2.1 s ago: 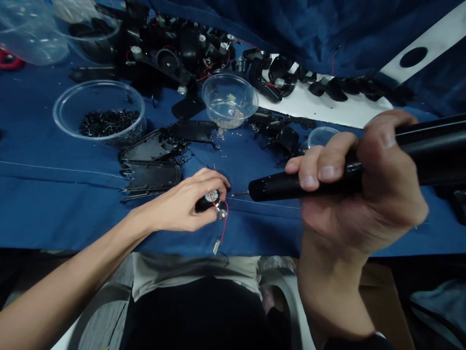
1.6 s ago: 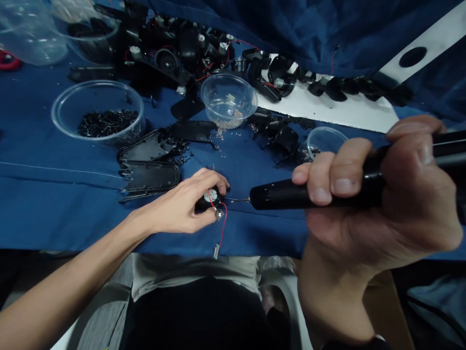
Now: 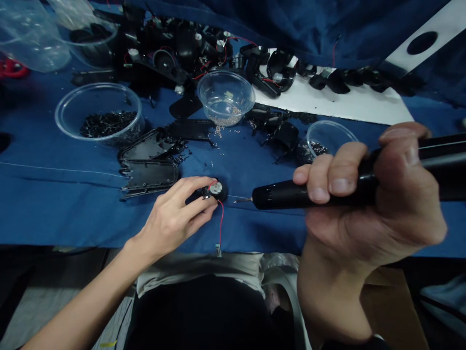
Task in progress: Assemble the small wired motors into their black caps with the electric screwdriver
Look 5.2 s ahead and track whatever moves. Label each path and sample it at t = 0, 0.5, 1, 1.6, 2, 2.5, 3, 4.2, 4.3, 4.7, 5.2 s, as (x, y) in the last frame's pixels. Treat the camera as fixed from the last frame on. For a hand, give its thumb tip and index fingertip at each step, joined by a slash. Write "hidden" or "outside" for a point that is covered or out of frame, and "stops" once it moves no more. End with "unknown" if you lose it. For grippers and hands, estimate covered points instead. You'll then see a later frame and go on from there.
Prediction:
black electric screwdriver: (362, 181) (364, 180) (358, 181) (359, 189) (365, 190) (367, 191) (355, 188) (339, 162) hidden hidden hidden
left hand: (209, 207)/(217, 201) (212, 206)/(220, 202) (216, 205)/(220, 202) (217, 207)/(220, 202) (214, 207)/(223, 203) (219, 204)/(222, 202) (219, 204)/(222, 202) (217, 203)/(221, 203) (216, 203)/(220, 203) stops
right hand: (398, 134)/(398, 143) (385, 128)/(393, 139) (357, 138)/(370, 145) (390, 141)/(411, 143) (388, 147)/(416, 145) (388, 155)/(407, 154) (354, 150)/(370, 150) (256, 152)/(286, 141) (239, 157)/(273, 142) (171, 201)/(200, 175) (168, 217)/(200, 182)

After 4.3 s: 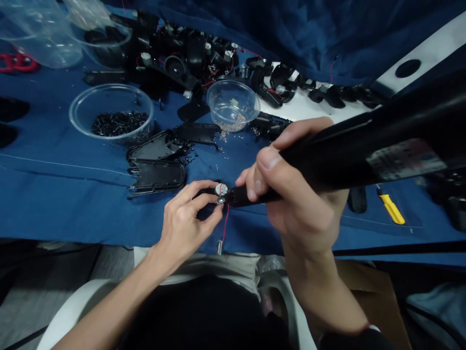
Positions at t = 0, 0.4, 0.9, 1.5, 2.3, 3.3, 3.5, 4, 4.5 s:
black electric screwdriver: (339, 158) (316, 160) (297, 156) (298, 157) (303, 152) (268, 188) (242, 191) (241, 184) (241, 184)
wired motor in round black cap: (220, 193) (216, 193) (216, 194) (217, 194) (218, 194) (217, 181) (216, 163) (223, 169) (229, 172)
left hand: (220, 202)/(223, 202) (218, 204)/(220, 205) (217, 203)/(221, 204) (217, 203)/(221, 203) (215, 203)/(219, 197) (226, 199)/(221, 168) (225, 189)/(222, 156) (234, 202)/(231, 160) (236, 198)/(233, 143)
right hand: (255, 158)/(282, 146) (196, 192)/(223, 170) (193, 205)/(220, 177) (198, 210)/(223, 177) (208, 198)/(237, 179) (275, 173)/(277, 177) (253, 179)/(259, 183) (249, 199)/(236, 186) (247, 195)/(269, 171)

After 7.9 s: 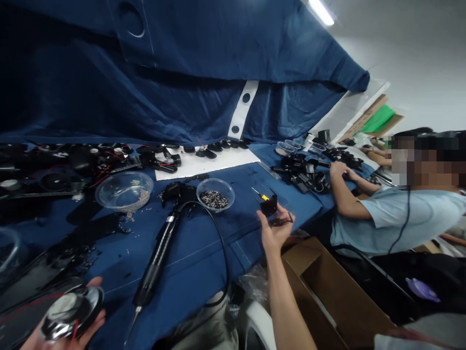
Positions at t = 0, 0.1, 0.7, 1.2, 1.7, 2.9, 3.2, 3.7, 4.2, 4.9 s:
wired motor in round black cap: hidden hidden hidden (78, 312) (73, 316) (76, 282) (53, 285) (94, 270) (74, 291) (55, 306)
oblong black plastic housing shell: (269, 205) (267, 208) (249, 213) (249, 202) (83, 171) (153, 249) (156, 258) (134, 305) (140, 288) (113, 304)
right hand: (260, 212)/(277, 214) (259, 212)/(277, 215) (245, 218)/(259, 215) (233, 200)/(243, 198) (59, 195)/(89, 177) (135, 278)/(135, 227) (138, 293)/(147, 237) (118, 332)/(130, 270) (124, 318)/(125, 259) (87, 347)/(96, 263)

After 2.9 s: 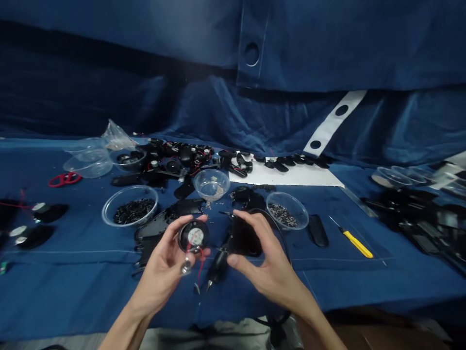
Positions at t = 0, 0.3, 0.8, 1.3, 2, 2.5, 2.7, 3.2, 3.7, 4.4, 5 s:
wired motor in round black cap: (194, 236) (183, 231) (196, 233) (193, 242) (188, 246) (192, 249) (193, 253) (196, 242) (196, 245) (192, 262) (193, 262)
oblong black plastic housing shell: (244, 236) (243, 245) (222, 274) (228, 263) (220, 264) (220, 261) (221, 260) (222, 258) (220, 257) (219, 267) (219, 266)
left hand: (197, 248)/(192, 218) (198, 243)/(181, 221) (181, 228)/(194, 213) (191, 255)/(189, 225) (173, 247)/(181, 218) (182, 254)/(184, 224) (180, 254)/(187, 220) (178, 248)/(193, 219) (176, 252)/(189, 220) (171, 294)/(176, 233) (177, 302)/(180, 235)
right hand: (228, 253)/(233, 213) (227, 267)/(237, 224) (209, 287)/(222, 245) (214, 280)/(221, 235) (201, 284)/(216, 229) (202, 284)/(210, 229) (205, 286)/(211, 230) (206, 278)/(212, 225) (205, 281)/(212, 225) (201, 301)/(209, 234) (202, 302)/(207, 238)

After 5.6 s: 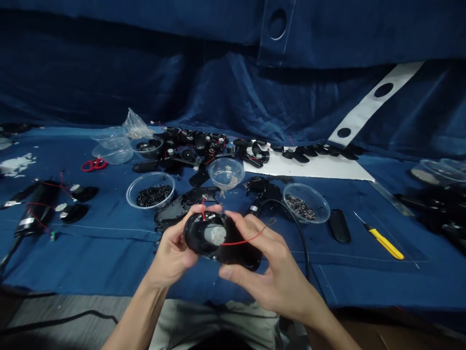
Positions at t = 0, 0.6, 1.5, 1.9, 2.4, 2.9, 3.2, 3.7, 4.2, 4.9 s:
black electric screwdriver: (253, 211) (253, 211) (253, 211) (253, 211) (253, 211) (253, 211) (253, 211) (253, 211) (252, 230) (294, 263)
wired motor in round black cap: (210, 233) (201, 232) (213, 237) (212, 236) (214, 229) (202, 232) (201, 233) (200, 231) (174, 234) (148, 242)
oblong black plastic housing shell: (236, 245) (247, 246) (239, 247) (238, 246) (237, 242) (225, 250) (224, 252) (222, 250) (196, 251) (170, 262)
left hand: (194, 259)/(202, 209) (197, 252)/(195, 207) (199, 271)/(207, 212) (203, 254)/(210, 208) (214, 251)/(213, 206) (200, 242)/(204, 217) (200, 243)/(204, 217) (199, 242)/(201, 215) (167, 241)/(181, 220) (134, 251)/(161, 226)
right hand: (221, 271)/(223, 214) (228, 271)/(236, 210) (222, 273)/(228, 214) (220, 265)/(226, 215) (221, 256)/(228, 212) (281, 210)/(275, 197) (291, 198)/(294, 197) (285, 198)/(289, 194) (250, 219)/(256, 216) (290, 258)/(292, 231)

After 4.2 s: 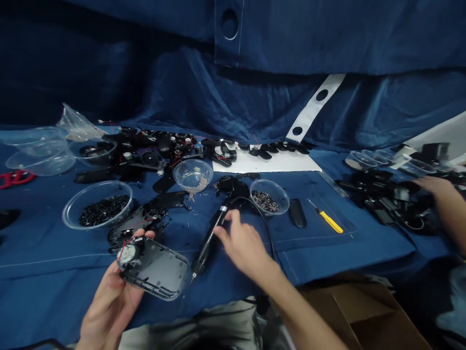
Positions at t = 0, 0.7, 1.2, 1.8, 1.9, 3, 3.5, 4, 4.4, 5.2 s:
black electric screwdriver: (210, 239) (238, 277) (370, 251) (354, 250) (354, 249) (295, 232) (294, 232) (240, 223) (228, 221) (228, 221)
wired motor in round black cap: (130, 255) (93, 272) (114, 272) (124, 267) (124, 268) (188, 274) (192, 274) (176, 268) (191, 271) (184, 247)
oblong black plastic housing shell: (158, 269) (127, 289) (143, 290) (152, 286) (152, 286) (210, 329) (213, 328) (201, 315) (212, 317) (209, 278)
left hand: (117, 267)/(140, 236) (68, 290)/(114, 248) (91, 290)/(130, 245) (108, 283)/(140, 243) (111, 281)/(139, 244) (165, 297)/(204, 248) (167, 296)/(205, 249) (153, 297)/(189, 244) (169, 292)/(201, 248) (181, 266)/(191, 228)
right hand: (218, 222)/(225, 217) (251, 259)/(254, 230) (331, 233)/(360, 237) (321, 234)/(351, 244) (321, 234)/(350, 243) (290, 228)/(293, 217) (292, 229)/(294, 218) (236, 224)/(234, 227) (214, 250)/(209, 247) (209, 256)/(201, 256)

